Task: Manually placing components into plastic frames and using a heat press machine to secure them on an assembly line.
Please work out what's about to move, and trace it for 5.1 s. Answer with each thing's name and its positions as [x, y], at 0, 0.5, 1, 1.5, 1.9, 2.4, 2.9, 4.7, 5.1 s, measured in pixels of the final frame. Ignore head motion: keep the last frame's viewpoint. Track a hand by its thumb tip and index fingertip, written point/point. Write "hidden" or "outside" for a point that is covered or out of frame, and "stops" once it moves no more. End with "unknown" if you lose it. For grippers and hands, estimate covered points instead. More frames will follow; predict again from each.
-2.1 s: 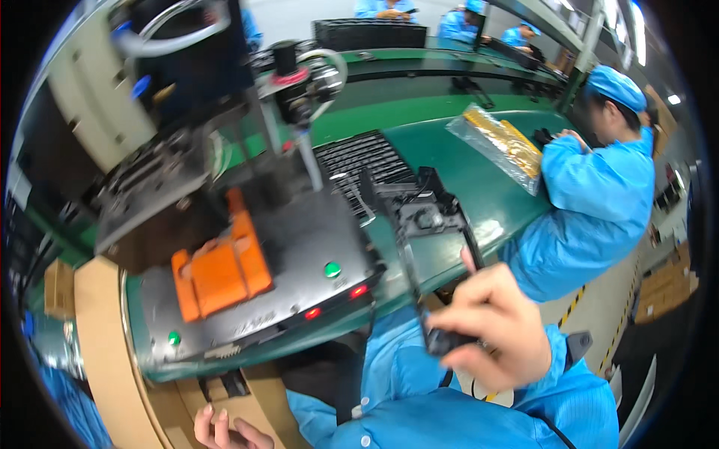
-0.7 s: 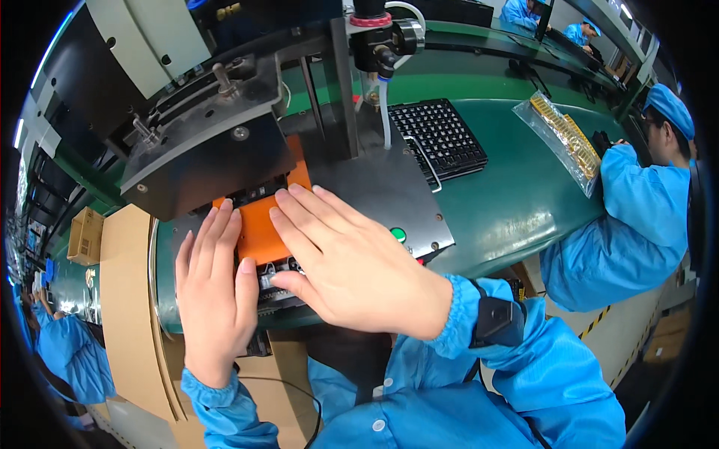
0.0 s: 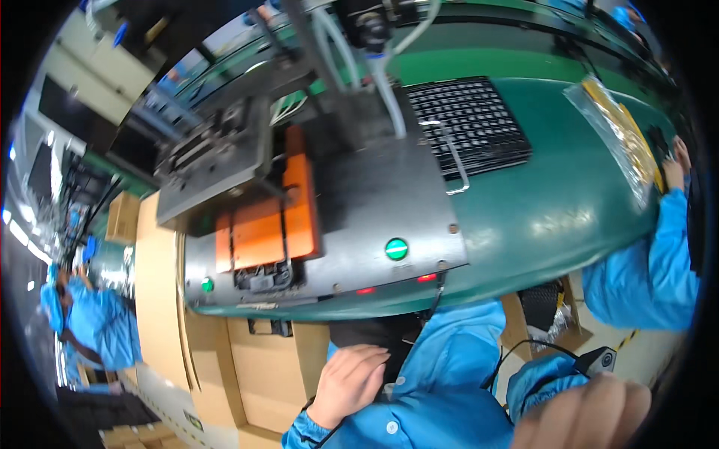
black plastic frame: [573, 54] [573, 54] [573, 54] [573, 54] [573, 54] [573, 54] [542, 35] [564, 179] [564, 179]
left hand: [378, 365]/[385, 357] [387, 364]/[393, 357] [369, 358]/[371, 352] [379, 348]/[379, 342] [378, 344]/[378, 341] [362, 345]/[360, 345] [368, 347]/[360, 343] [373, 335]/[377, 333] [374, 334]/[379, 332]

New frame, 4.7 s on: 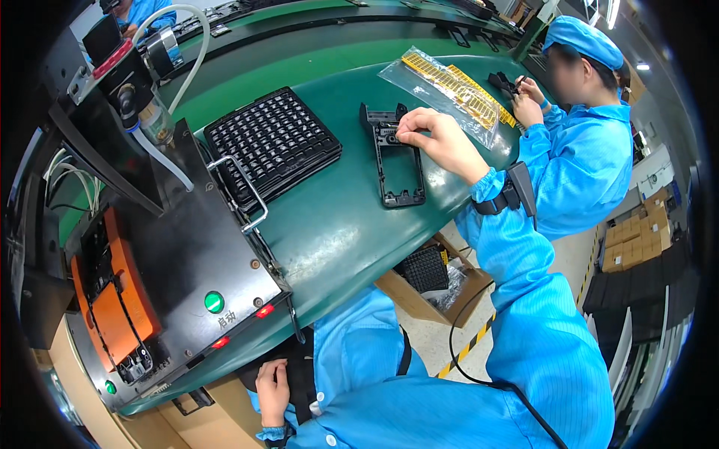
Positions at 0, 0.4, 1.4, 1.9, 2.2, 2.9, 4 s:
black plastic frame: [116, 309] [116, 309] [116, 309] [110, 317] outside [227, 416] hidden
black plastic frame: [394, 157] [394, 157] [389, 255] [250, 375] [233, 377] [163, 382] [112, 317]
left hand: [281, 366]/[284, 363] [282, 365]/[285, 361] [250, 420]/[244, 410] [153, 349]/[123, 333] outside [196, 419]/[199, 416] [124, 392]/[107, 371]
right hand: [404, 138]/[404, 134] [403, 139]/[402, 133] [402, 370]/[400, 338] outside/[282, 443] outside/[274, 440] [234, 445]/[201, 432] [142, 376]/[125, 356]

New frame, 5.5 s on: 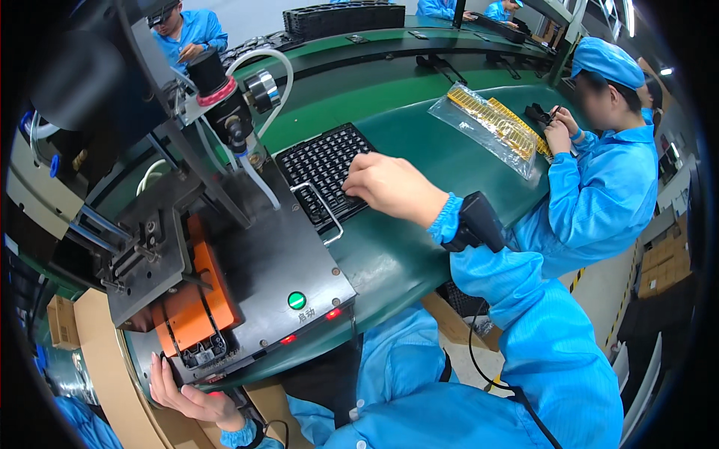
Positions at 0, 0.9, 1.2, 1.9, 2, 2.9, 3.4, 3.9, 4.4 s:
black plastic frame: [442, 68] [442, 68] [442, 68] [425, 69] [425, 70] [432, 175] [430, 181] stops
right hand: [355, 190]/[351, 187] [384, 153]/[378, 146] [410, 142]/[408, 138] [434, 91]/[432, 88] [430, 93]/[427, 90] [439, 218]/[436, 214] [440, 162]/[437, 161] [437, 163]/[436, 158] [432, 159]/[428, 156]

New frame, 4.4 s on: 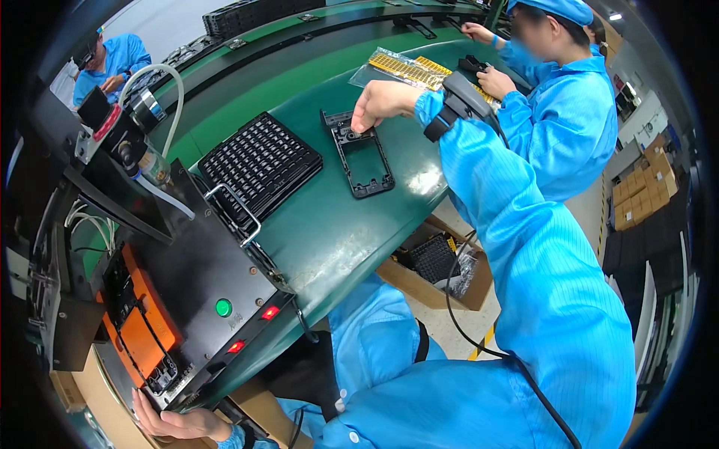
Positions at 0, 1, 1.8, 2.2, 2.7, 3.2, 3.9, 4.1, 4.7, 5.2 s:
black plastic frame: [137, 328] [152, 389] [276, 447] [244, 437] hidden hidden hidden hidden hidden hidden
black plastic frame: [358, 154] [288, 307] [170, 363] [139, 348] [142, 345] [148, 348] [141, 343] stops
left hand: [160, 416]/[136, 393] [215, 424]/[189, 426] outside [234, 444]/[218, 446] [158, 409]/[141, 390] [160, 386]/[127, 359] [178, 418]/[149, 402] [179, 421]/[151, 403] [185, 415]/[159, 403] [172, 413]/[152, 404]
right hand: [358, 130]/[355, 127] [337, 413]/[318, 391] [244, 425]/[208, 408] [179, 398]/[152, 382] [197, 397]/[153, 367] [198, 380]/[163, 314] [272, 184]/[270, 180] [269, 183]/[270, 183] [323, 123]/[317, 120] [351, 91]/[348, 91]

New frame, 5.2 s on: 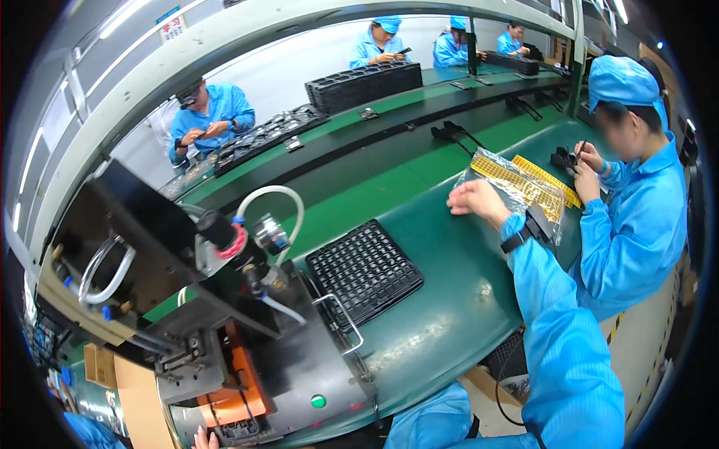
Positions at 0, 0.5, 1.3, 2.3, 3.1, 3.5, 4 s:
black plastic frame: [228, 406] [228, 406] [228, 406] [228, 406] [229, 390] [220, 413] outside
black plastic frame: [456, 137] [458, 138] [456, 248] [463, 276] [462, 299] [444, 371] [297, 435]
left hand: [229, 446]/[211, 434] outside/[213, 438] outside/[206, 431] [227, 446]/[208, 428] [269, 431]/[244, 410] [258, 428]/[238, 420] outside
right hand: [455, 199]/[452, 198] [464, 156]/[464, 157] [452, 293]/[453, 292] [467, 256]/[467, 252] [466, 347]/[463, 332] [445, 446]/[440, 428] outside

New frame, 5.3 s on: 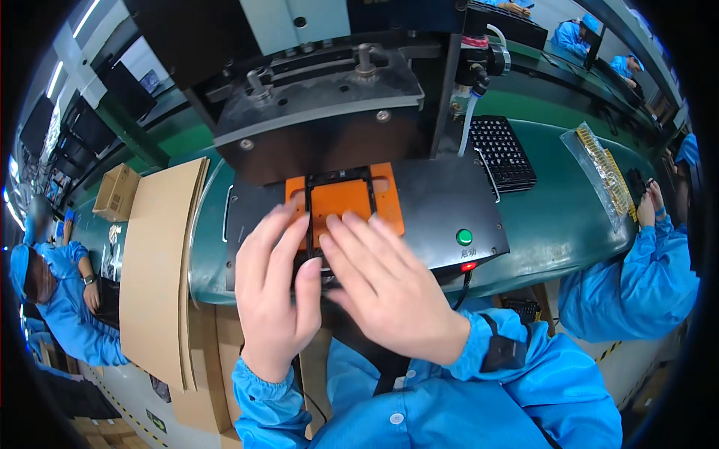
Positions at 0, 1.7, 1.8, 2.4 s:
left hand: [312, 260]/[302, 222] [288, 291]/[256, 264] [291, 287]/[256, 263] [276, 309]/[252, 263]
right hand: [340, 290]/[336, 244] [491, 137]/[490, 138] [505, 128]/[503, 129] [530, 134]/[527, 130]

